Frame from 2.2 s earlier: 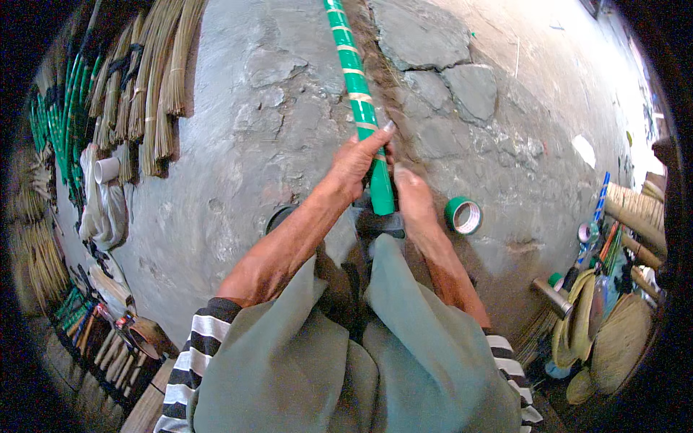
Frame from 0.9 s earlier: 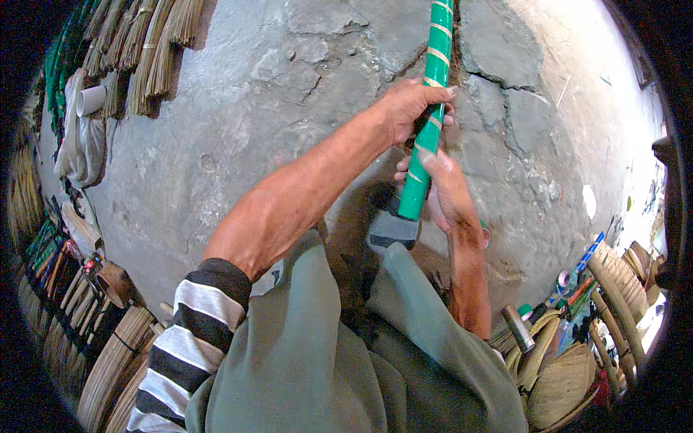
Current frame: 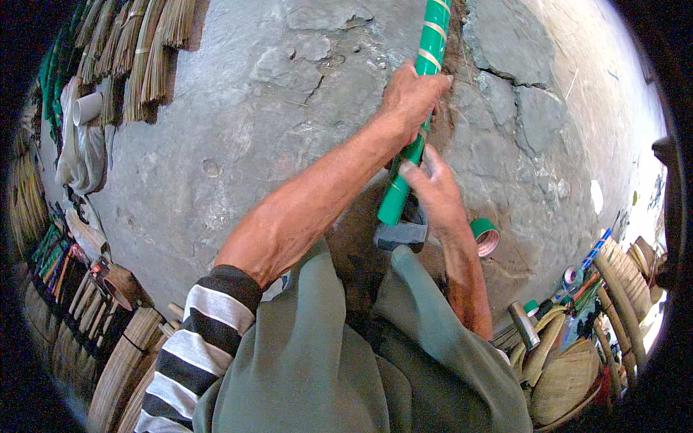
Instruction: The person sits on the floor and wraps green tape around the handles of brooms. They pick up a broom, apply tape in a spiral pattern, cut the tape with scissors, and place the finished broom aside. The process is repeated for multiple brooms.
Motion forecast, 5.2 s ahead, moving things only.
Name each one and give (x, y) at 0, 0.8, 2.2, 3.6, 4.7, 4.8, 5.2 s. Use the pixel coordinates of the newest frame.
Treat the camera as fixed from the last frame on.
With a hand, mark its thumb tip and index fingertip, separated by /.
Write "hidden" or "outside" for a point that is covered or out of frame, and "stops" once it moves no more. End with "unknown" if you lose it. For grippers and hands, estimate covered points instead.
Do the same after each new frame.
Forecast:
broom with green-taped handle: (430, 56) (427, 60) (405, 57) (427, 65) (440, 80) (441, 80) (458, 84)
left hand: (449, 81)/(434, 82) (454, 90)/(433, 83) (437, 70)/(421, 76) (431, 117)/(435, 116) (436, 160)/(440, 137) (432, 152)/(440, 131) (449, 183)/(452, 175)
right hand: (413, 159)/(403, 150) (398, 165)/(388, 158) (397, 179)/(368, 166) (386, 200)/(378, 188) (399, 221)/(385, 214) (403, 222)/(387, 215) (436, 227)/(406, 221)

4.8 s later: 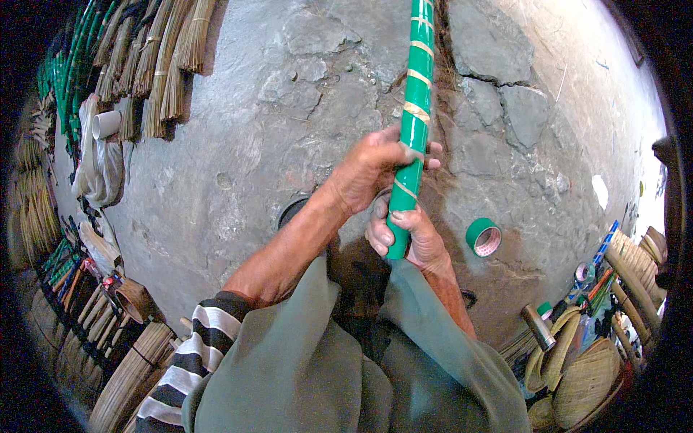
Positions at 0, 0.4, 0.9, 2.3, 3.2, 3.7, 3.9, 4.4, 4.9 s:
broom with green-taped handle: (418, 84) (432, 85) (433, 82) (455, 105) (456, 108) (431, 85) (432, 80) (455, 78) hidden
left hand: (415, 147)/(425, 131) (433, 172)/(440, 169) (430, 145)/(438, 139) (446, 138)/(455, 149) (439, 165)/(441, 162) (456, 103)/(438, 100) (456, 98)/(443, 104) (483, 112)/(467, 108) (591, 180)/(565, 154)
right hand: (397, 213)/(383, 209) (426, 214)/(399, 211) (388, 218)/(390, 212) (431, 228)/(406, 219) (428, 220)/(406, 220) (377, 211)/(379, 213) (393, 200)/(390, 205) (375, 216)/(376, 218) (390, 229)/(391, 191)

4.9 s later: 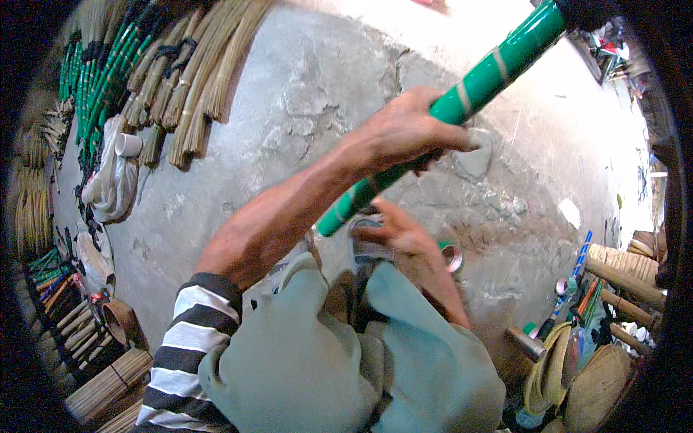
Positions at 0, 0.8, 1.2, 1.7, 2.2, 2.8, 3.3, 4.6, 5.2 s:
broom with green-taped handle: (500, 67) (493, 199) hidden hidden (108, 318) (37, 193) hidden hidden hidden
left hand: (472, 146)/(451, 139) (258, 251)/(255, 225) (246, 206)/(212, 181) (152, 289)/(149, 291) (218, 368)/(217, 370) (102, 282)/(97, 286) (170, 263)/(151, 246) (231, 416)/(223, 425) (219, 399)/(209, 404)
right hand: (356, 229)/(357, 208) (626, 163)/(612, 163) unknown

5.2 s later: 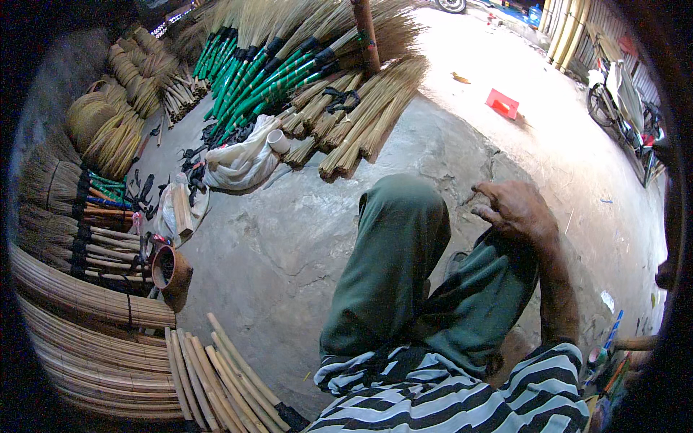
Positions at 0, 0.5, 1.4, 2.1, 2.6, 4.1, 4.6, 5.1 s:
broom with bare wooden handle: hidden (222, 395) (487, 104) (603, 56) (449, 162) (433, 220) (417, 223) (422, 239)
left hand: (231, 388)/(214, 388) (238, 380)/(223, 376) (539, 127)/(529, 121) (565, 81)/(542, 42) (446, 176)/(439, 160) (431, 236)/(424, 213) (426, 232)/(418, 216) (429, 248)/(420, 233)
right hand: (480, 211)/(483, 193) (478, 213)/(473, 188) (466, 131)/(454, 84) (459, 158)/(458, 122) (477, 225)/(476, 218) (512, 151)/(509, 156) (505, 134)/(510, 133) (499, 126)/(491, 124)

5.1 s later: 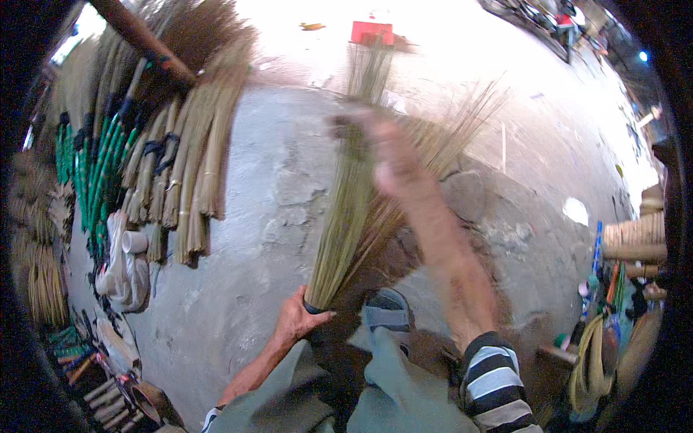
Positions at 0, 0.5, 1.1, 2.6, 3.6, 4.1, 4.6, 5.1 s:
broom with bare wooden handle: (318, 298) (304, 221) (309, 224) (302, 218) stops
roll of green tape: (459, 307) (459, 307) (470, 295) (334, 265) (331, 282) (341, 280) (326, 308) (350, 282)
left hand: (329, 312)/(313, 291) (319, 234)/(295, 212) (308, 262)/(298, 237) (321, 283)/(327, 271) (321, 281)/(327, 289) (341, 290)/(340, 286) (306, 286)/(315, 295) (291, 276)/(276, 261)
right hand: (351, 116)/(338, 111) (469, 244)/(481, 216) (482, 289)/(493, 279) (345, 274)/(347, 266) (339, 291)/(338, 273) (354, 282)/(359, 272) (371, 273)/(361, 273) (362, 291)/(358, 285)

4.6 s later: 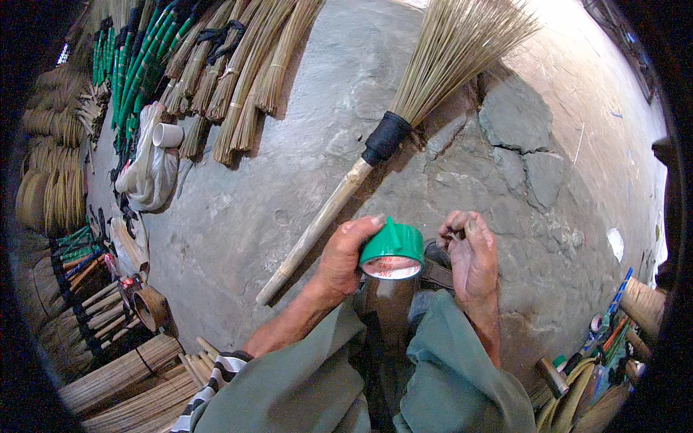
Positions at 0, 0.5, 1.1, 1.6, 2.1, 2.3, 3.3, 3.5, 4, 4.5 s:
broom with bare wooden handle: (387, 137) (387, 137) (430, 120) (428, 119) (428, 119) (428, 119) (428, 119) (429, 117) (430, 120) (433, 123)
roll of green tape: (391, 251) (425, 228) (433, 216) (413, 230) (406, 235) (405, 236) (420, 197) (419, 192) (423, 194) (425, 197)
left hand: (382, 220)/(388, 233) (351, 200)/(337, 179) (381, 190)/(370, 164) (383, 206)/(395, 206) (381, 208)/(389, 211) (374, 204)/(385, 211) (394, 147)/(387, 151) (396, 142)/(391, 148) (406, 146)/(393, 150) (410, 143)/(400, 144)
right hand: (463, 227)/(448, 223) (440, 243)/(433, 234) (445, 236)/(435, 230) (426, 248)/(420, 241) (421, 248)/(415, 244) (420, 250)/(412, 241) (419, 189)/(421, 197) (419, 181)/(423, 192) (423, 184)/(425, 195) (427, 188)/(427, 201)

